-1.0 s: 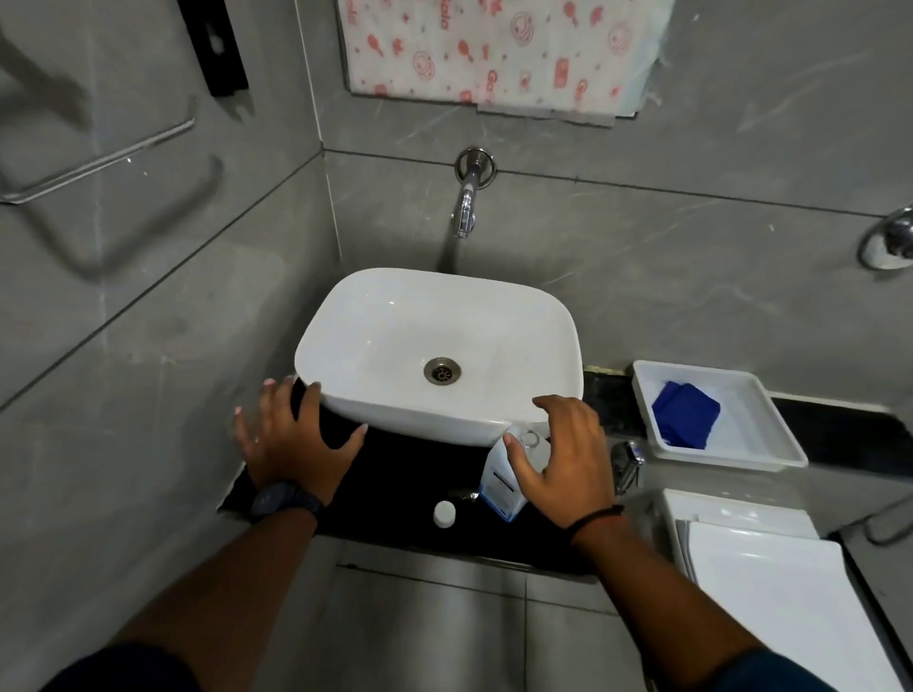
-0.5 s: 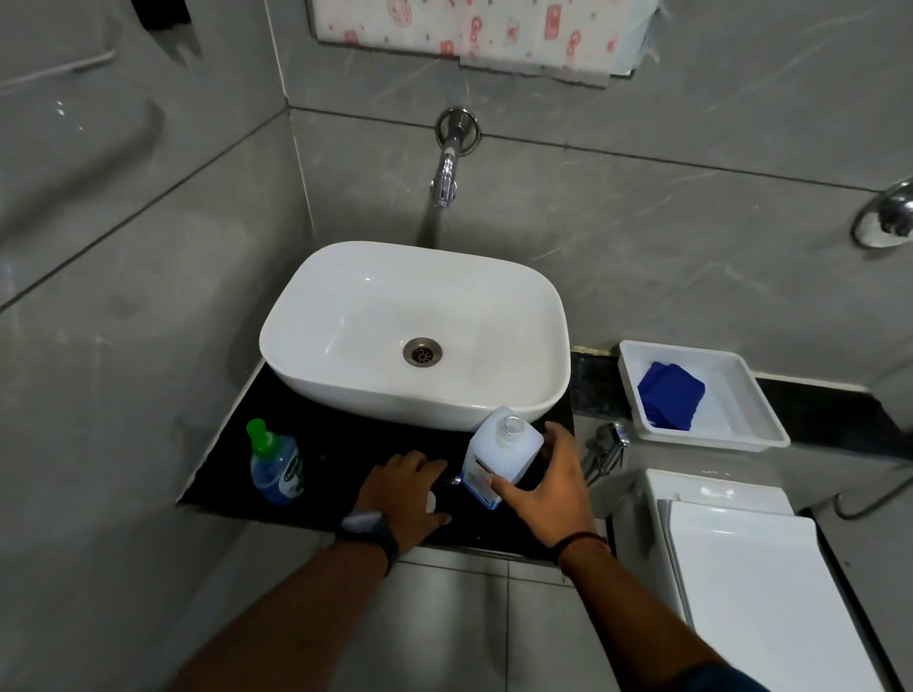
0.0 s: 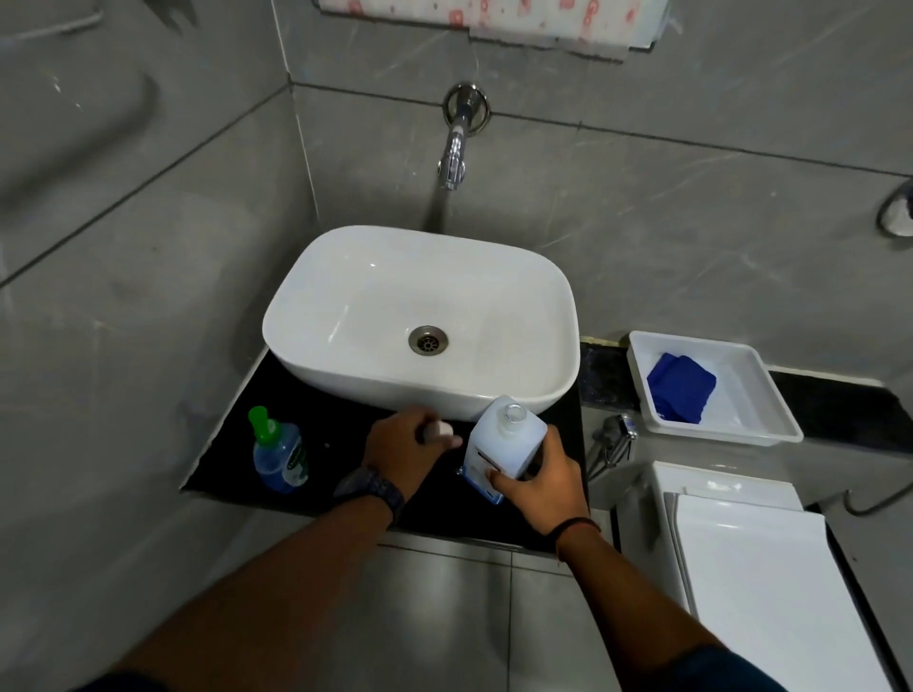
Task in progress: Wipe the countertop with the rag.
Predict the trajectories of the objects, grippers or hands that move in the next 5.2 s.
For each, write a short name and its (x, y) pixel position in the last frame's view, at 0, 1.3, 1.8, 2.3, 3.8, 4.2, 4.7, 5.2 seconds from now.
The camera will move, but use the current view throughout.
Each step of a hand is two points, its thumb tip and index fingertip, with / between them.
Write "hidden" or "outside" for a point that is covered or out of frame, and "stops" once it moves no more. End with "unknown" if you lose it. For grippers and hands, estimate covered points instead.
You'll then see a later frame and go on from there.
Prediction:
translucent bottle of blue cleaner: (501, 447) (514, 377) (513, 380) (522, 371) (763, 358) (749, 359) stops
small white bottle cap: (441, 429) (533, 289) (526, 291) (530, 279) (794, 325) (778, 333) stops
blue rag: (680, 387) (680, 387) (680, 387) (680, 387) (680, 387) (680, 387) (677, 385) (706, 347)
left hand: (458, 438)/(439, 421) (506, 312)/(506, 262) (561, 322)/(516, 285) (552, 316)/(531, 288) (696, 383)/(674, 330) (676, 399)/(653, 341) (672, 397)/(660, 348) (691, 363)/(675, 324)
right hand: (488, 477)/(522, 435) (503, 399)/(548, 346) (501, 400)/(541, 343) (511, 394)/(548, 328) (750, 359)/(787, 356) (736, 362)/(772, 355) (679, 386)/(705, 401) (697, 357)/(715, 341)

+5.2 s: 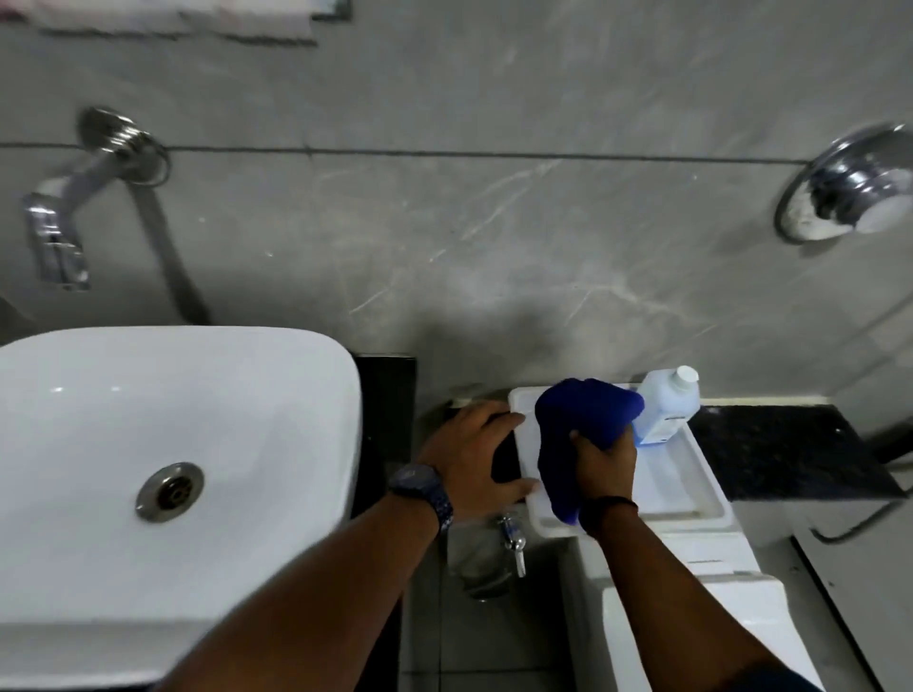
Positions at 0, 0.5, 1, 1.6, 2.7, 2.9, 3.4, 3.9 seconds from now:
blue rag: (576, 432) outside outside outside outside outside outside outside
left hand: (539, 483)/(521, 413) outside outside outside outside stops
right hand: (572, 441)/(594, 413) (375, 685)/(386, 669) outside outside outside outside/(220, 673) outside outside

